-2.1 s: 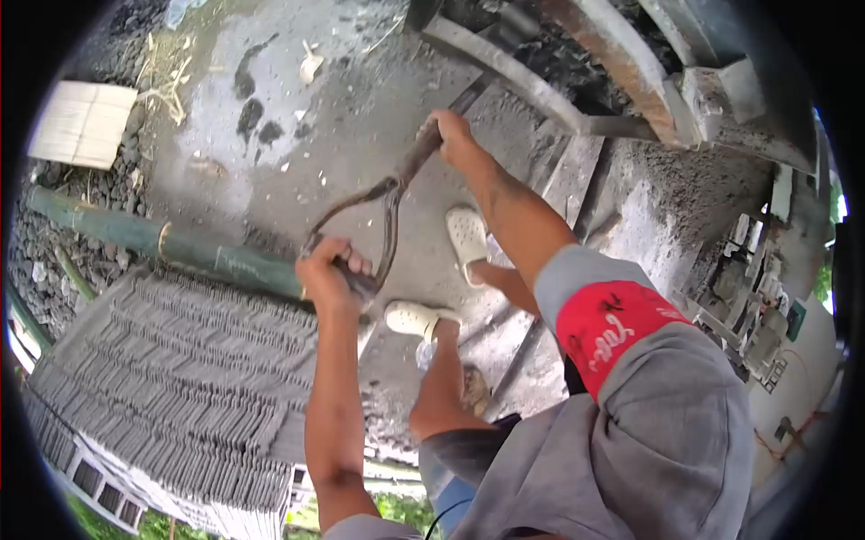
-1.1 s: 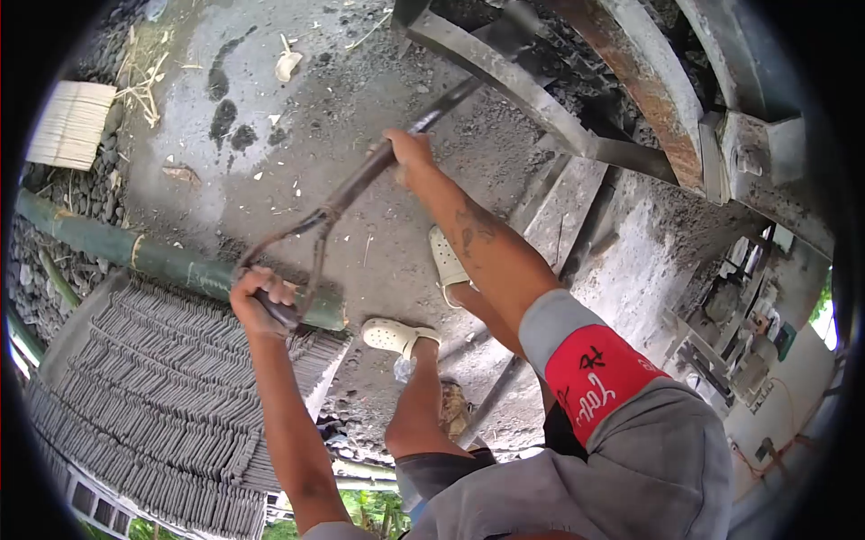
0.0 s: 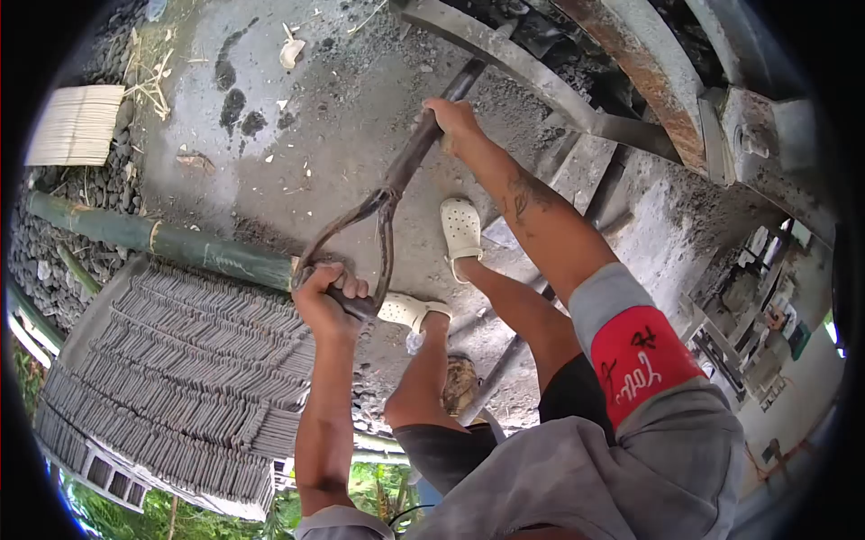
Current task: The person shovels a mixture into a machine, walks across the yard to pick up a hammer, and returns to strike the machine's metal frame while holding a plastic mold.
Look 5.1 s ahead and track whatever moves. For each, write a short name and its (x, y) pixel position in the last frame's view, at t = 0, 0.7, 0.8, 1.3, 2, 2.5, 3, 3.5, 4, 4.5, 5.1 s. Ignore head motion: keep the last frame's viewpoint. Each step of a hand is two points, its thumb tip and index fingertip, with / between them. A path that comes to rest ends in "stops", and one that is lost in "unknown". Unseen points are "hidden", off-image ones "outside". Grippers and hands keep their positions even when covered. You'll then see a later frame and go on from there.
metal shovel with rusty D-handle: (416, 148) (330, 163) (342, 136) (448, 225) (365, 176) (362, 320) (464, 226) outside hidden hidden hidden
left hand: (316, 265)/(309, 283) (194, 328)/(195, 341) (197, 281)/(195, 293) (408, 341)/(400, 337) (286, 292)/(286, 295) (318, 477)/(311, 476) (425, 356)/(418, 360) unknown
right hand: (403, 110)/(408, 114) (311, 163)/(336, 161) (336, 122)/(358, 125) (452, 167)/(453, 171) (386, 120)/(391, 121) (370, 240)/(372, 243) (462, 164)/(462, 172) (208, 399)/(226, 392) unknown

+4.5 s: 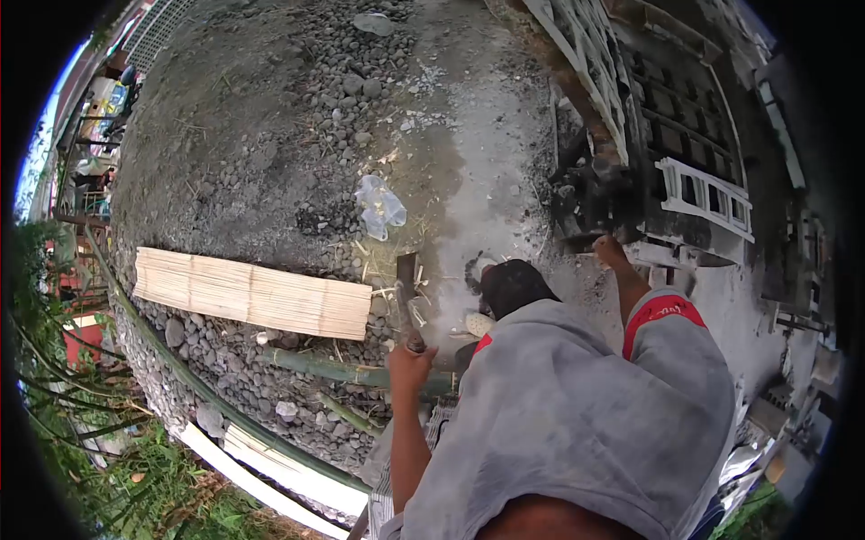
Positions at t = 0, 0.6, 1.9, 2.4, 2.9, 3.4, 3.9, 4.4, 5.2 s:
metal shovel with rusty D-handle: (404, 308) (394, 97) (496, 64) (500, 107) (518, 133) (510, 141) (435, 127) (364, 125) (476, 91)
left hand: (432, 349)/(419, 348) (397, 133)/(388, 130) (487, 31)/(482, 34) (472, 88)/(467, 89) (476, 126)/(473, 125) (452, 131)/(451, 131) (361, 126)/(360, 128) (305, 227)/(304, 229) (435, 76)/(433, 78)
right hand: (590, 247)/(591, 247) (491, 148)/(494, 152) (511, 88)/(509, 93) (514, 125)/(512, 128) (528, 145)/(528, 148) (530, 151)/(530, 155) (459, 136)/(462, 141) (347, 122)/(367, 119) (489, 106)/(487, 108)

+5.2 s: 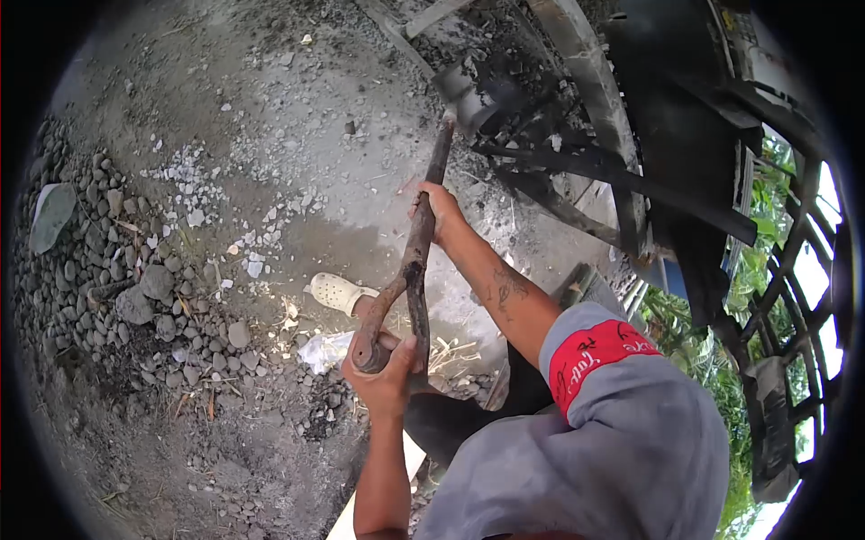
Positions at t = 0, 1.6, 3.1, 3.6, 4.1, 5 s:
metal shovel with rusty D-handle: (424, 216) (458, 178) hidden hidden hidden hidden
left hand: (407, 343)/(390, 339) (426, 256)/(421, 256) unknown
right hand: (418, 183)/(419, 190) (449, 190)/(454, 182) outside outside outside unknown

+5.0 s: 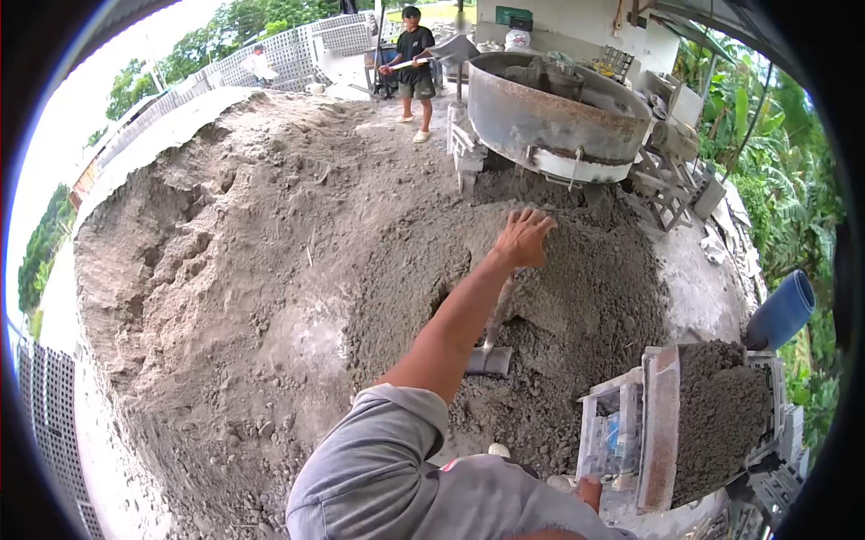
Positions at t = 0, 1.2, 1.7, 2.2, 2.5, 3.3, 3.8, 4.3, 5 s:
metal shovel with rusty D-handle: (501, 300) hidden hidden hidden (534, 297) stops

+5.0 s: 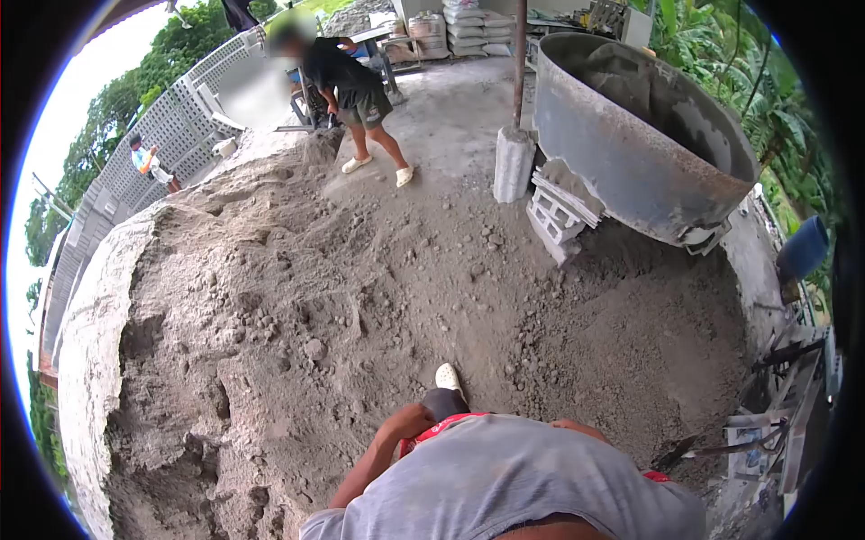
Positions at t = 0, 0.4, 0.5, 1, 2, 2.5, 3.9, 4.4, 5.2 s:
left hand: (436, 428)/(434, 428) (433, 321)/(431, 319) (437, 308)/(436, 304) (434, 221)/(435, 223) (407, 127)/(411, 130) (433, 60)/(433, 63) (444, 20)/(447, 18) (431, 22)/(431, 22) (445, 15)/(446, 15)
right hand: (541, 434)/(540, 437) (528, 354)/(529, 369) (518, 329)/(523, 342) (516, 250)/(524, 259) (496, 184)/(497, 190) (485, 103)/(485, 108) (501, 54)/(502, 56) (465, 37)/(467, 38) (472, 28)/(474, 29)

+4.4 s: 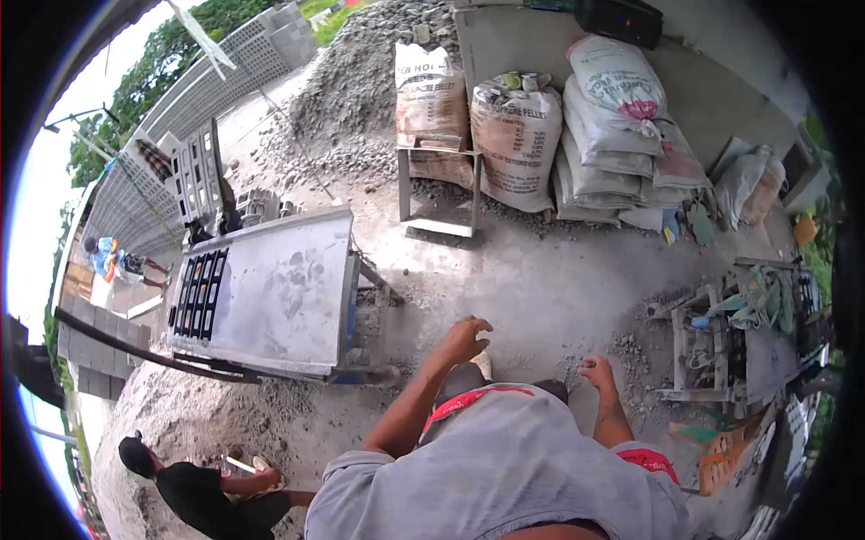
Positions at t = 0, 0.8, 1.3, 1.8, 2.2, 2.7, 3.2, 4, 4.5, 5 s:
left hand: (486, 342)/(490, 329) (574, 189)/(579, 186) (638, 217)/(642, 221) (647, 362)/(646, 371) (616, 447)/(610, 455) (653, 514)/(645, 521) (715, 539)/outside unknown
right hand: (583, 370)/(590, 358) (630, 281)/(631, 280) (582, 366)/(576, 370) (486, 372)/(485, 370) (478, 394)/(477, 392) (538, 516)/(534, 515) outside unknown

